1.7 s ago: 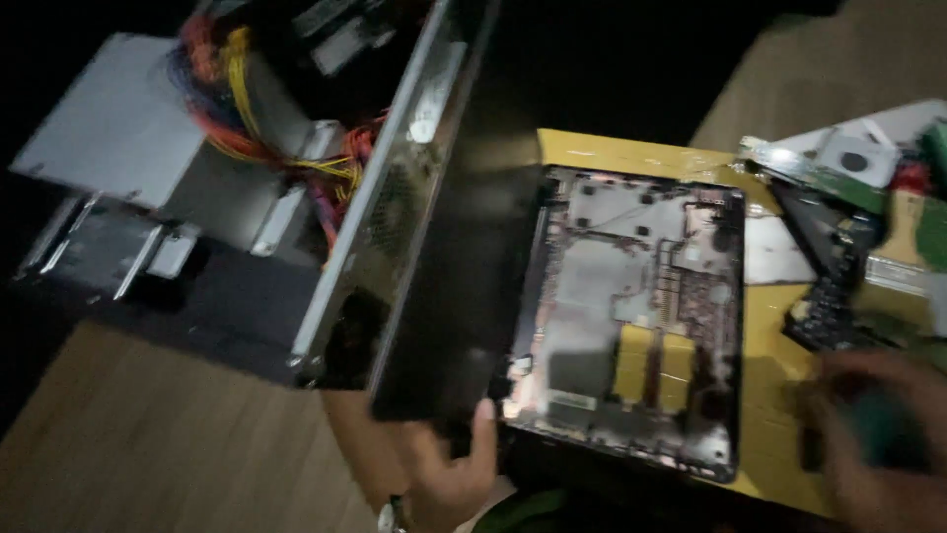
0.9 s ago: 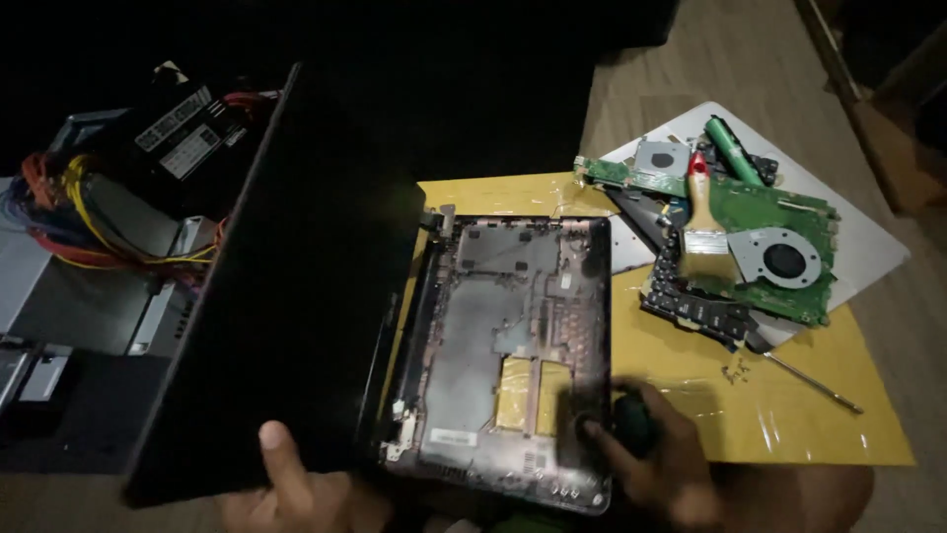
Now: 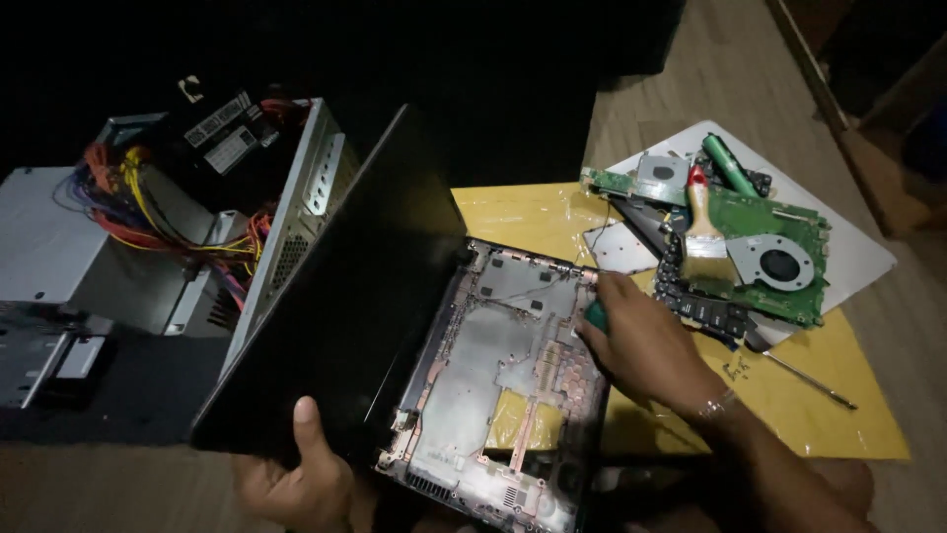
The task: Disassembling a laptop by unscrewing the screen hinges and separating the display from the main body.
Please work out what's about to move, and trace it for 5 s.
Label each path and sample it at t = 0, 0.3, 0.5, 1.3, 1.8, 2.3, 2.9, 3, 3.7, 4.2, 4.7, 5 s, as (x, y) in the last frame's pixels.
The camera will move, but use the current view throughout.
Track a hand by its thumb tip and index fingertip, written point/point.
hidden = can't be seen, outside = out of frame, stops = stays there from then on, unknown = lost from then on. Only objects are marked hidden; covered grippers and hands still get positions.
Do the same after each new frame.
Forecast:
open black laptop with stripped base: (422, 348) (423, 356) (447, 360) (496, 328) (503, 310) (501, 329) (534, 299) (535, 299) (541, 305) (535, 299) (525, 292) (536, 295)
green-handled screwdriver: (596, 315) (581, 296) (614, 330) hidden hidden (597, 389) (590, 393) (590, 388) (587, 384) hidden hidden hidden
left hand: (303, 400)/(271, 394) (288, 398)/(258, 397) (294, 395)/(257, 394) (360, 268)/(314, 258) (385, 269)/(307, 246) (534, 194)/(479, 133) (578, 195)/(532, 180) (576, 201)/(529, 182) (566, 233)/(519, 210) (570, 209)/(531, 180) (556, 217)/(515, 165) (561, 235)/(525, 191)
right hand: (578, 328)/(594, 287) (570, 310)/(595, 282) (597, 343)/(626, 320) (664, 414)/(668, 427) (599, 412)/(605, 339) (623, 384)/(595, 346) (583, 388)/(595, 345) (576, 388)/(595, 344) (577, 376)/(599, 340) (572, 370)/(601, 339) (588, 381)/(596, 357) (596, 368)/(596, 362)

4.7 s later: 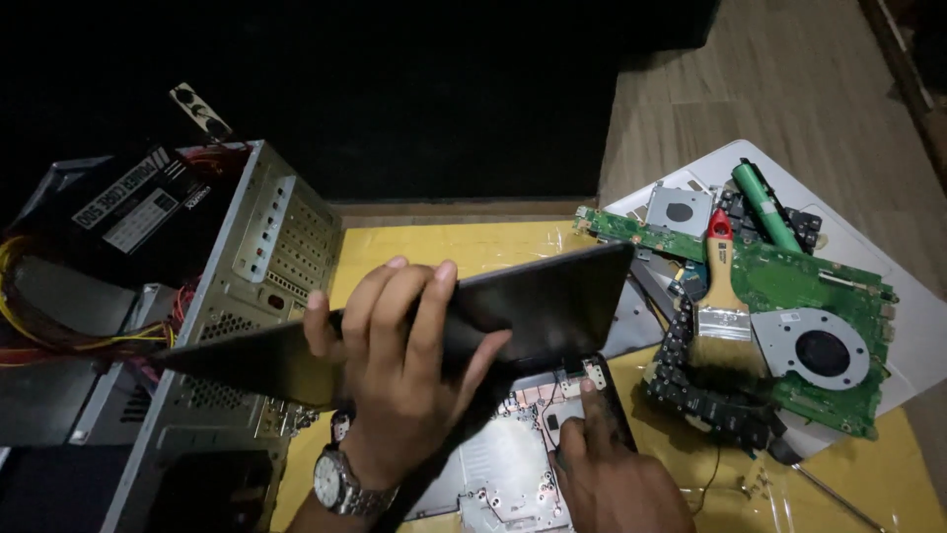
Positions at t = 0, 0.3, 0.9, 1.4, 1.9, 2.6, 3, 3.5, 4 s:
open black laptop with stripped base: (485, 388) (495, 398) (461, 389) (478, 394) (478, 402) (383, 377) (446, 392) (445, 389) (449, 383)
green-handled screwdriver: hidden hidden hidden hidden hidden hidden hidden (614, 520) outside
left hand: (507, 324)/(444, 272) (512, 351)/(455, 309) (559, 431)/(582, 392) (572, 340)/(531, 282) (568, 277)/(549, 249) (582, 336)/(573, 311) (540, 430)/(563, 404) (548, 442)/(568, 404) (587, 458)/(573, 404)
right hand: (571, 471)/(582, 443) (578, 462)/(578, 457) (571, 465)/(578, 466) (554, 473)/(570, 407) (598, 462)/(577, 394) (578, 457)/(576, 390) (554, 459)/(577, 398) (583, 525)/(609, 454) outside

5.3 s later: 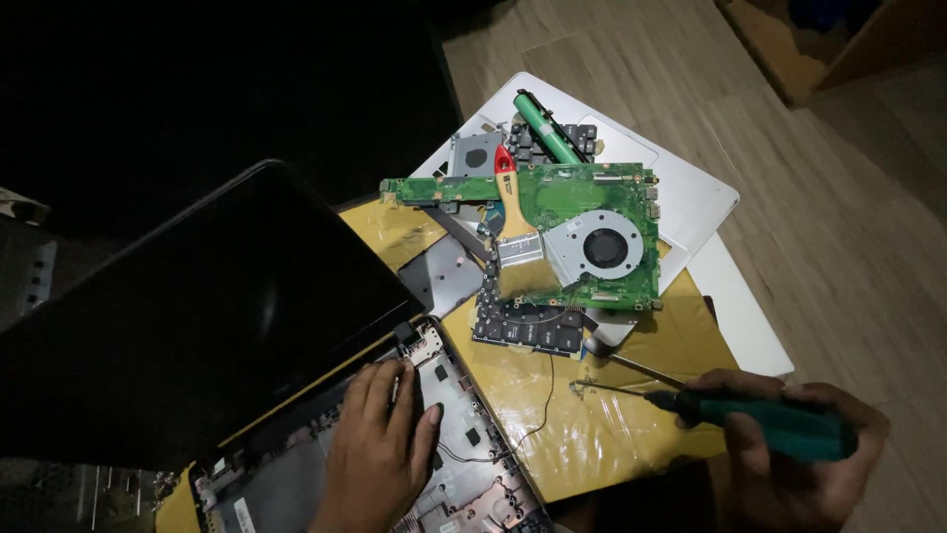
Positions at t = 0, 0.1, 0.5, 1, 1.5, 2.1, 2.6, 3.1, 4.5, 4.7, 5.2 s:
green-handled screwdriver: (725, 412) (722, 409) (721, 413) (691, 396) (690, 398) (574, 352) (527, 344) (516, 357) (470, 410) (472, 406) (475, 419)
left hand: (439, 411)/(412, 367) (439, 410)/(411, 367) (433, 401)/(409, 366) (435, 402)/(406, 371) (434, 402)/(406, 370) (414, 397)/(407, 377) (401, 392)/(400, 378) stops
right hand: (731, 406)/(795, 396) (727, 402)/(790, 398) (734, 406)/(796, 402) (717, 382)/(760, 377) (713, 382)/(753, 372) (606, 332)/(625, 323) (542, 322)/(582, 313) (531, 338)/(573, 328) (471, 409)/(527, 382) (479, 406)/(529, 379) (472, 438)/(489, 391)

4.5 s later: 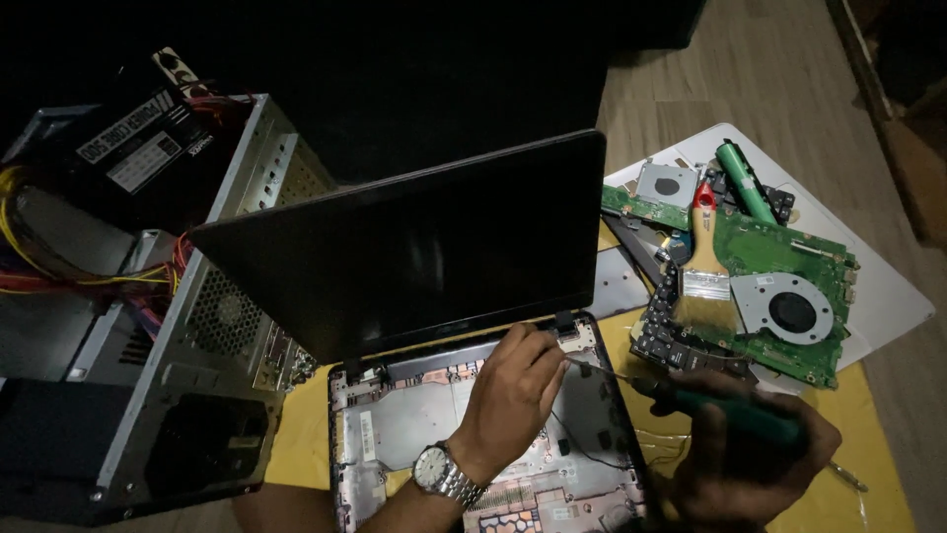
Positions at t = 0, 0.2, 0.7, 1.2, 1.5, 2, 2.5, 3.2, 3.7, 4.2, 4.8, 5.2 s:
green-handled screwdriver: (692, 401) (684, 399) (672, 412) (673, 384) (679, 374) (687, 380) (688, 380) (693, 354) (667, 337) (648, 333) (585, 294) (561, 282)
right hand: (705, 399)/(762, 395) (699, 401)/(756, 393) (661, 429)/(699, 392) (659, 402)/(733, 355) (662, 393)/(753, 351) (681, 394)/(771, 360) (677, 401)/(759, 357) (687, 369)/(769, 331) (638, 353)/(707, 307) (630, 348)/(687, 304) (571, 307)/(587, 248) (545, 292)/(544, 228)

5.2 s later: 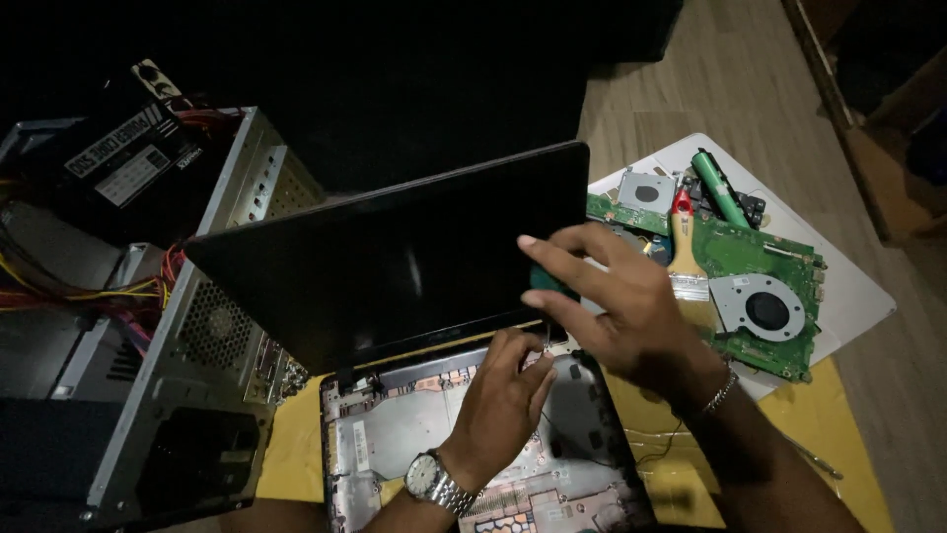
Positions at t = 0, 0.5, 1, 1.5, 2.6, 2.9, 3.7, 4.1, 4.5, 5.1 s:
green-handled screwdriver: (547, 289) (546, 297) (565, 302) (558, 297) (570, 292) (572, 294) (578, 297) (559, 303) (550, 312) (565, 312)
right hand: (533, 298)/(531, 237) (541, 302)/(540, 257) (553, 306)/(551, 264) (556, 311)/(549, 259) (567, 311)/(568, 245) (563, 307)/(563, 250) (580, 304)/(573, 243) (556, 320)/(554, 258) (544, 331)/(535, 273) (537, 322)/(555, 274)

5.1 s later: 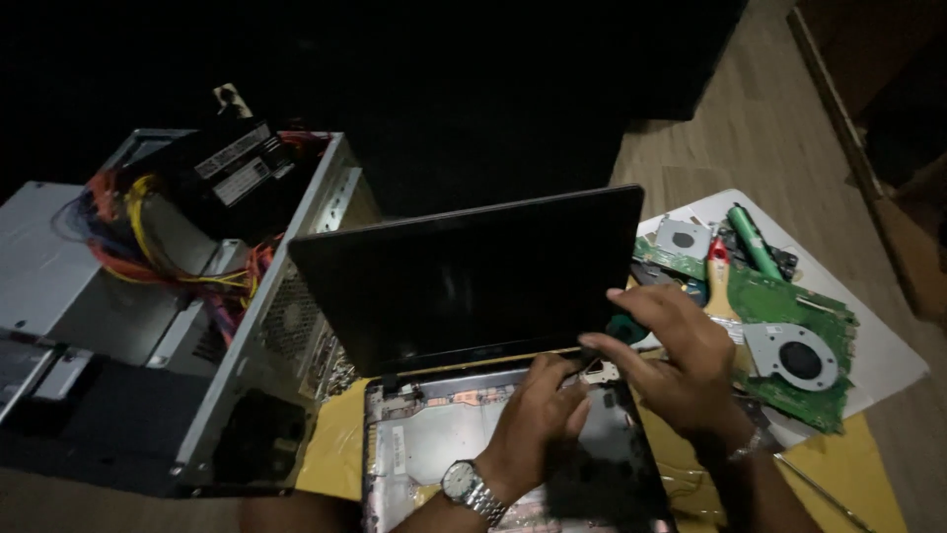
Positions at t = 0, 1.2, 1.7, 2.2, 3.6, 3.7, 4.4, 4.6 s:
left hand: (583, 402)/(592, 376) (586, 405)/(583, 388) (591, 396)/(589, 385) (585, 391)/(586, 372) (575, 396)/(577, 389) (575, 400)/(576, 397) (526, 444)/(515, 402) (457, 423)/(444, 385)
right hand: (590, 340)/(612, 296) (610, 332)/(617, 283) (601, 334)/(612, 288) (599, 334)/(610, 294) outside/(625, 469) outside/(623, 466) outside/(614, 472) outside/(612, 475)

